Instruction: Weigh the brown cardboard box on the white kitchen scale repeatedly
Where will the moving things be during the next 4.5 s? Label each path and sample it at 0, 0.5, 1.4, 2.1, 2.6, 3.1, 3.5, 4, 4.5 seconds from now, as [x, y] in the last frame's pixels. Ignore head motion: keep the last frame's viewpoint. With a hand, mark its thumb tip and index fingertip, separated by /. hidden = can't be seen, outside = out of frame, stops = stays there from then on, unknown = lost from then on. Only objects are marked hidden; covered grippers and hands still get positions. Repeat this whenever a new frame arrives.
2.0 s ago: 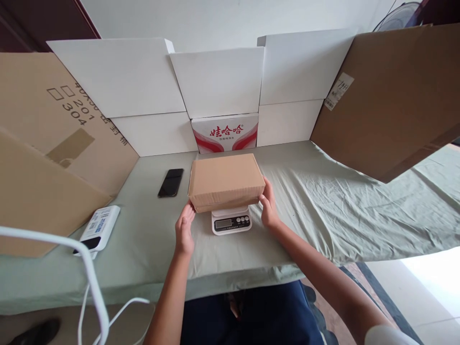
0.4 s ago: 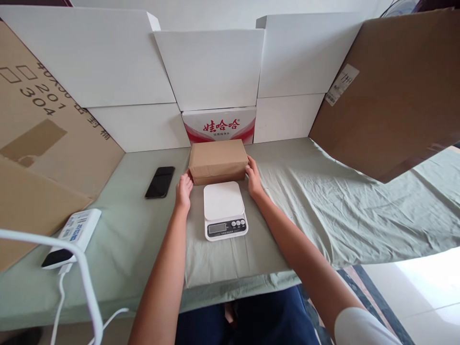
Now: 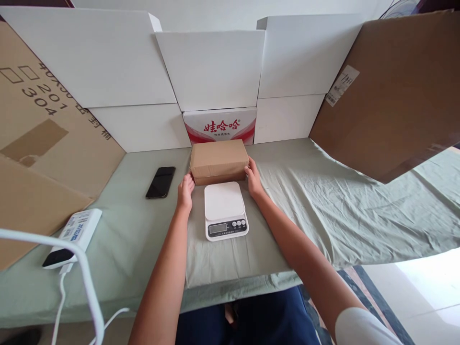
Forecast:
small brown cardboard box: [219, 161] [222, 163] [223, 185] [224, 185] [224, 185] [224, 185] [223, 182] [222, 157] [221, 161]
left hand: [185, 174]/[193, 170] [185, 197]/[190, 183] [181, 224]/[186, 205] [166, 229]/[172, 204] [168, 227]/[177, 203] [174, 225]/[183, 205] [176, 221]/[184, 202] [189, 175]/[194, 171] [190, 176]/[196, 172]
right hand: [246, 166]/[244, 156] [252, 183]/[255, 161] [257, 202]/[260, 180] [270, 197]/[273, 177] [274, 191]/[273, 177] [265, 198]/[263, 179] [263, 198]/[260, 178] [250, 165]/[250, 153] [245, 168]/[246, 157]

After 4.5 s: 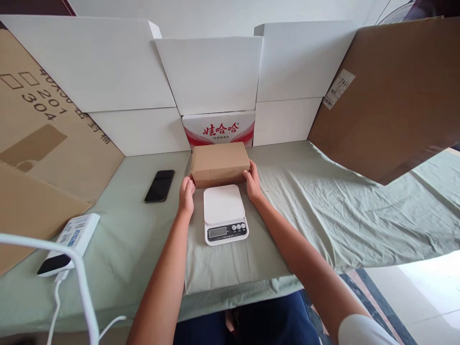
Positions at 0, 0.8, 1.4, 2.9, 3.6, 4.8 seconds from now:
small brown cardboard box: [220, 164] [220, 165] [219, 158] [222, 189] stops
left hand: [189, 179]/[195, 175] [183, 179]/[192, 173] [176, 185]/[187, 173] [174, 229]/[184, 209] [168, 230]/[179, 207] [171, 231]/[184, 209]
right hand: [245, 171]/[245, 160] [245, 173]/[245, 161] [244, 176]/[248, 160] [256, 205]/[256, 188] [269, 196]/[267, 183] [266, 198]/[258, 183]

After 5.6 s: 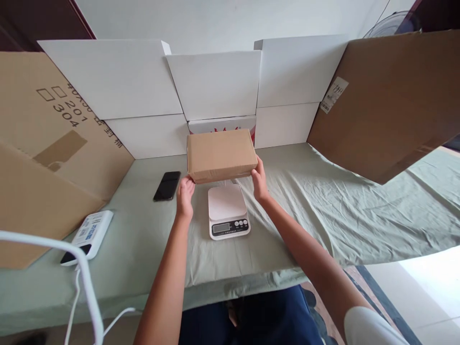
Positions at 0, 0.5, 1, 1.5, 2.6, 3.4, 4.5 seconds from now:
small brown cardboard box: [221, 156] [223, 165] [223, 167] [223, 167] [224, 187] stops
left hand: [181, 185]/[193, 176] [189, 181]/[199, 176] [171, 182]/[181, 175] [181, 180]/[193, 175] [182, 221]/[189, 205] [182, 220]/[190, 205] [186, 219]/[193, 205]
right hand: [253, 171]/[252, 156] [246, 171]/[246, 160] [251, 170]/[254, 161] [247, 173]/[246, 161] [256, 205]/[257, 184] [258, 203]/[257, 184] [257, 201]/[258, 181]

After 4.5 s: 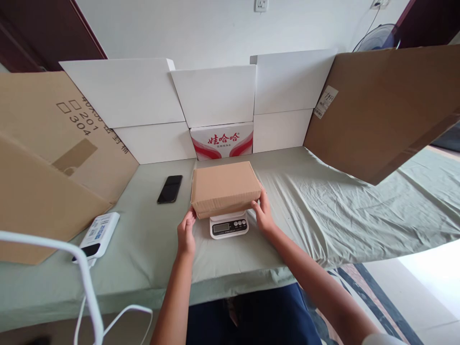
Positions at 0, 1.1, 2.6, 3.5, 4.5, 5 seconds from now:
small brown cardboard box: [225, 189] [222, 171] [218, 171] [224, 190] stops
left hand: [188, 218]/[194, 206] [191, 182]/[198, 179] [178, 203]/[189, 187] [182, 222]/[190, 207] [181, 221]/[189, 204] [191, 217]/[192, 203]
right hand: [253, 201]/[255, 182] [242, 176]/[245, 163] [246, 192]/[248, 171] [256, 200]/[254, 184] [263, 196]/[261, 182] [264, 192]/[260, 181]

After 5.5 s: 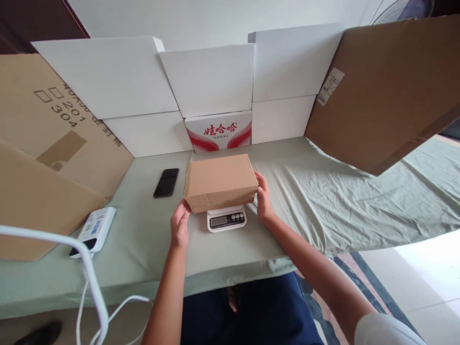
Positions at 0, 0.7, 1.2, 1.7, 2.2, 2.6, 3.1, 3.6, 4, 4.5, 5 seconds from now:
small brown cardboard box: [220, 182] [221, 182] [221, 182] [221, 182] [223, 177] [221, 159] stops
left hand: [187, 211]/[189, 196] [185, 212]/[187, 197] [178, 209]/[185, 194] [175, 210]/[184, 195] [182, 205]/[188, 192] [191, 173]/[195, 168] [186, 175]/[189, 169] [179, 176]/[186, 168] [187, 174]/[192, 169] [195, 175]/[196, 170] [197, 174]/[197, 172]
right hand: [259, 186]/[254, 173] [261, 186]/[252, 173] [262, 183]/[255, 172] [262, 184]/[255, 172] [258, 180]/[253, 167] [243, 163]/[246, 150] [243, 163]/[247, 152] [250, 162]/[250, 155] [245, 163]/[244, 155] [242, 164]/[241, 155] [240, 165]/[240, 154]

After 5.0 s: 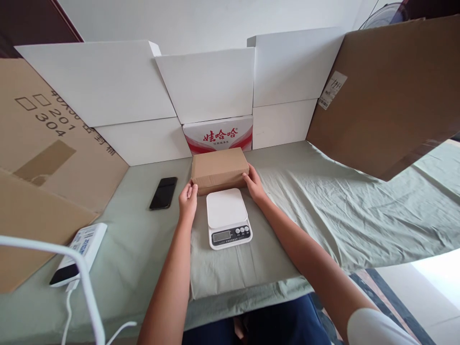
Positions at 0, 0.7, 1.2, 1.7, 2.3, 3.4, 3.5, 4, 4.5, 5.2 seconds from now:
small brown cardboard box: [220, 171] [221, 176] [225, 192] [223, 193] [223, 193] [224, 194] [224, 194] [224, 194] [223, 184] [221, 169]
left hand: [196, 184]/[197, 181] [192, 200]/[191, 193] [192, 220]/[190, 212] [191, 220]/[188, 211] [190, 220]/[187, 211] [178, 224]/[182, 206] [180, 224]/[185, 207] [183, 224]/[191, 210] [179, 214]/[188, 198] [187, 183]/[193, 177]
right hand: [243, 173]/[243, 161] [255, 187]/[253, 169] [262, 205]/[259, 185] [262, 205]/[259, 186] [263, 204]/[260, 185] [267, 200]/[261, 183] [266, 200]/[260, 183] [264, 204]/[257, 185] [263, 195]/[259, 174] [245, 173]/[245, 159]

